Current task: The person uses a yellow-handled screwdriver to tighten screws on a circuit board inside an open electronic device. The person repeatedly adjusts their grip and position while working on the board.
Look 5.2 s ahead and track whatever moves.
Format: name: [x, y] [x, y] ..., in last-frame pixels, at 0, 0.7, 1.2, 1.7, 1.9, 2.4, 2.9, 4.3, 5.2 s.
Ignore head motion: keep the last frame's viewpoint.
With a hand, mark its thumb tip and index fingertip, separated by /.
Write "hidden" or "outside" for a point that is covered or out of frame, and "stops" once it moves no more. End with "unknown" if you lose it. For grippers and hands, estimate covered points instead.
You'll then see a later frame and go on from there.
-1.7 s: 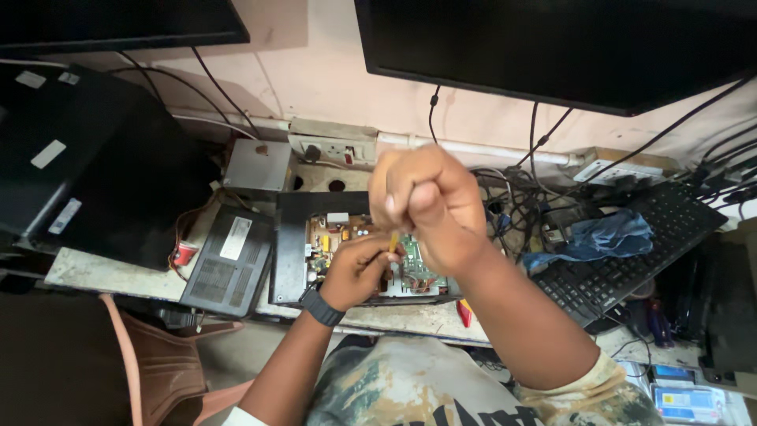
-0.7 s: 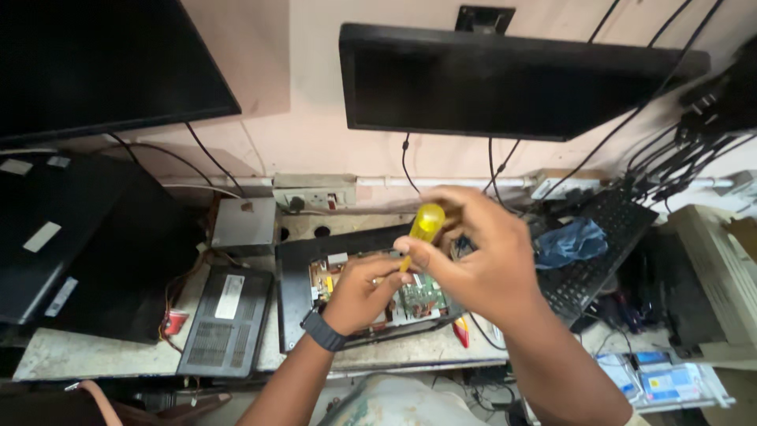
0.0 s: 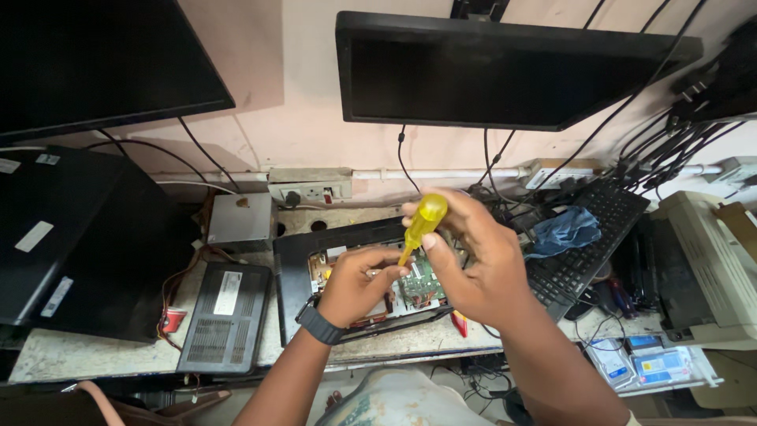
yellow-handled screwdriver: [415, 235] [407, 241] [407, 241] [420, 247] [425, 245] [454, 245] [570, 252] [377, 241] [414, 255]
left hand: [403, 271]/[408, 260] [398, 268]/[402, 262] [411, 285]/[403, 254] [408, 277]/[408, 265] [412, 282]/[409, 256] [382, 281]/[388, 262] [375, 268]/[371, 244] [404, 266]/[403, 256] [443, 280]/[437, 251]
right hand: [423, 238]/[428, 187] [409, 253]/[407, 213] [406, 254]/[415, 226] [403, 262]/[416, 229] [415, 252]/[429, 222] [443, 248]/[460, 224] [567, 244]/[593, 236] [414, 219]/[411, 203] [493, 277]/[496, 266]

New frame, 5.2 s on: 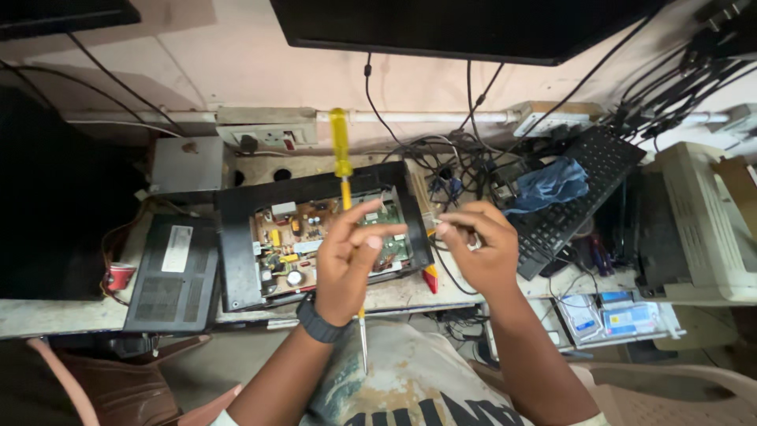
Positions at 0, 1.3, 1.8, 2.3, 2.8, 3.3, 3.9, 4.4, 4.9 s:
yellow-handled screwdriver: [348, 207] [330, 206] [410, 182] [452, 194] [419, 168] [417, 166] [351, 149] [338, 126] [344, 128]
open black device with circuit boards: [322, 237] [322, 237] [322, 237] [311, 231] [302, 231] [298, 230] [285, 229] stops
left hand: [378, 237]/[376, 203] [318, 282]/[330, 267] [199, 253]/[231, 232] [247, 264]/[232, 253] [245, 266]/[231, 253] [245, 264]/[231, 252] [244, 236]/[237, 216] [320, 182]/[331, 173] [317, 188]/[331, 184]
right hand: [443, 231]/[446, 220] [353, 232]/[343, 205] [382, 187]/[383, 178] [429, 194]/[435, 186] [399, 170]/[404, 164] [396, 169]/[401, 163] [343, 155]/[335, 151] [322, 133]/[316, 136] [338, 132]/[328, 155]

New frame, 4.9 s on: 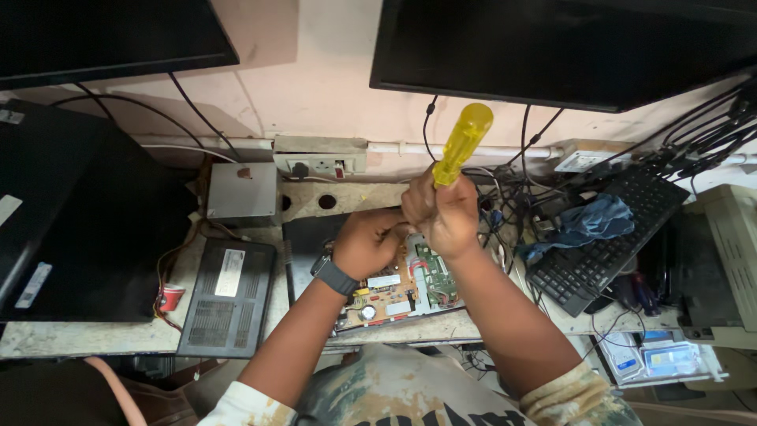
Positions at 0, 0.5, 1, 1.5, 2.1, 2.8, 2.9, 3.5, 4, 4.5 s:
yellow-handled screwdriver: [442, 178] [441, 173] [441, 169] [443, 166] [440, 174] [439, 185] [440, 185] [438, 189] stops
left hand: [404, 228]/[416, 225] [416, 227]/[416, 213] [415, 226]/[416, 211] [419, 226]/[412, 211] [418, 227]/[414, 210] [419, 233]/[412, 216] [416, 232]/[417, 216] [421, 232]/[411, 216] [419, 232]/[421, 222] [416, 231]/[420, 219]
right hand: [453, 185]/[432, 202] [469, 142]/[442, 144] [438, 120]/[485, 116] [460, 128]/[460, 114] [488, 157]/[447, 147] [488, 174]/[462, 155] [497, 185]/[428, 148] [463, 186]/[441, 158] [432, 203]/[438, 143] [494, 190]/[417, 160]

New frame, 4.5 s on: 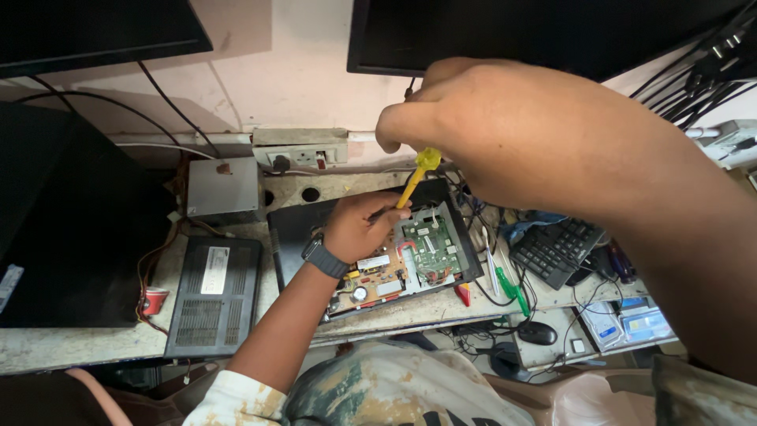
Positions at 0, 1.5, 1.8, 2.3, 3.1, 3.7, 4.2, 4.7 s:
yellow-handled screwdriver: [421, 170] [409, 201] [412, 191] [406, 190] [411, 194] [303, 176] [317, 214] [312, 215]
left hand: [405, 214]/[407, 202] [404, 228]/[400, 210] [400, 225]/[403, 213] [407, 225]/[404, 211] [406, 223]/[402, 213] [373, 199]/[376, 197] stops
right hand: [477, 159]/[399, 134] [440, 180]/[416, 152] [441, 197]/[406, 139] [426, 192]/[413, 133] [445, 174]/[399, 134] [403, 234]/[398, 214] [397, 236]/[395, 230] [415, 216]/[411, 208]

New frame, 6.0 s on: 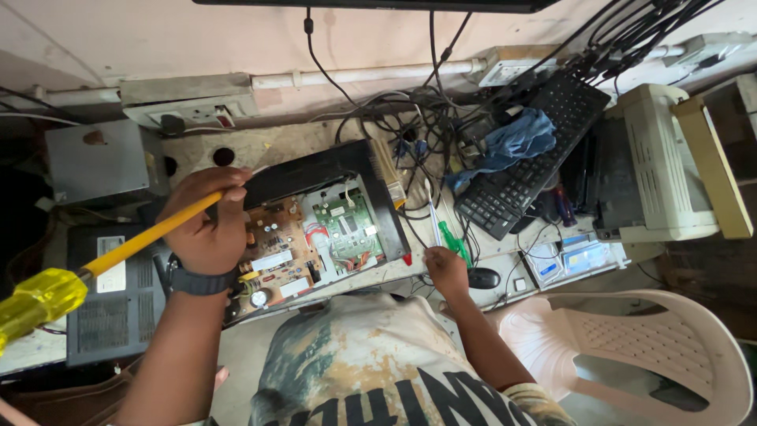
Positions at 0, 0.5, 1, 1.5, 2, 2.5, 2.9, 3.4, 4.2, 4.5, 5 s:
yellow-handled screwdriver: [104, 263] [99, 261] [93, 263] [86, 269] [87, 272] [81, 281] [82, 272] [85, 269] [87, 281] [95, 283] [111, 281]
right hand: [425, 259]/[427, 254] [421, 259]/[430, 249] [421, 260]/[428, 250] [417, 256]/[417, 252] [414, 252]/[411, 246] [413, 251]/[408, 245] [441, 249]/[440, 242] [426, 263]/[431, 251] stops

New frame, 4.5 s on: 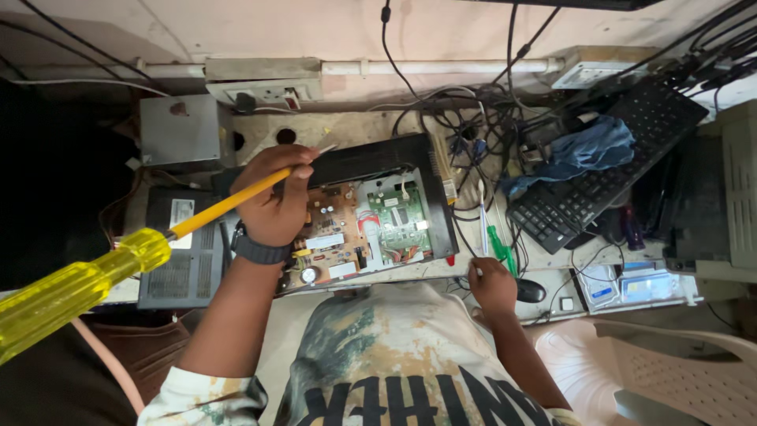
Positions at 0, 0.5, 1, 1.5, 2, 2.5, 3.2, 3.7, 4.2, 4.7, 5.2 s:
yellow-handled screwdriver: [177, 232] [190, 232] [197, 245] [186, 289] outside [9, 254] [381, 140] [379, 144] [377, 148] [369, 138] [382, 121]
open black device with circuit boards: [341, 215] [341, 215] [341, 215] [329, 214] [326, 216] [325, 222] stops
left hand: [303, 162]/[304, 159] [308, 163]/[306, 164] [306, 164]/[306, 164] [290, 165]/[286, 165] [142, 203]/[155, 200] [184, 205]/[194, 204] [345, 188]/[351, 173] [344, 183]/[352, 166] [341, 187]/[354, 168] [342, 178]/[352, 166] [341, 171]/[355, 154]
right hand: [472, 266]/[473, 263] [472, 264]/[474, 259] [481, 224]/[483, 220] [425, 205]/[426, 194] [422, 201]/[428, 191] [420, 197]/[431, 189] [328, 153]/[330, 137] [335, 149]/[335, 137] [330, 159]/[335, 147] [330, 147]/[329, 148] [345, 136]/[345, 145]

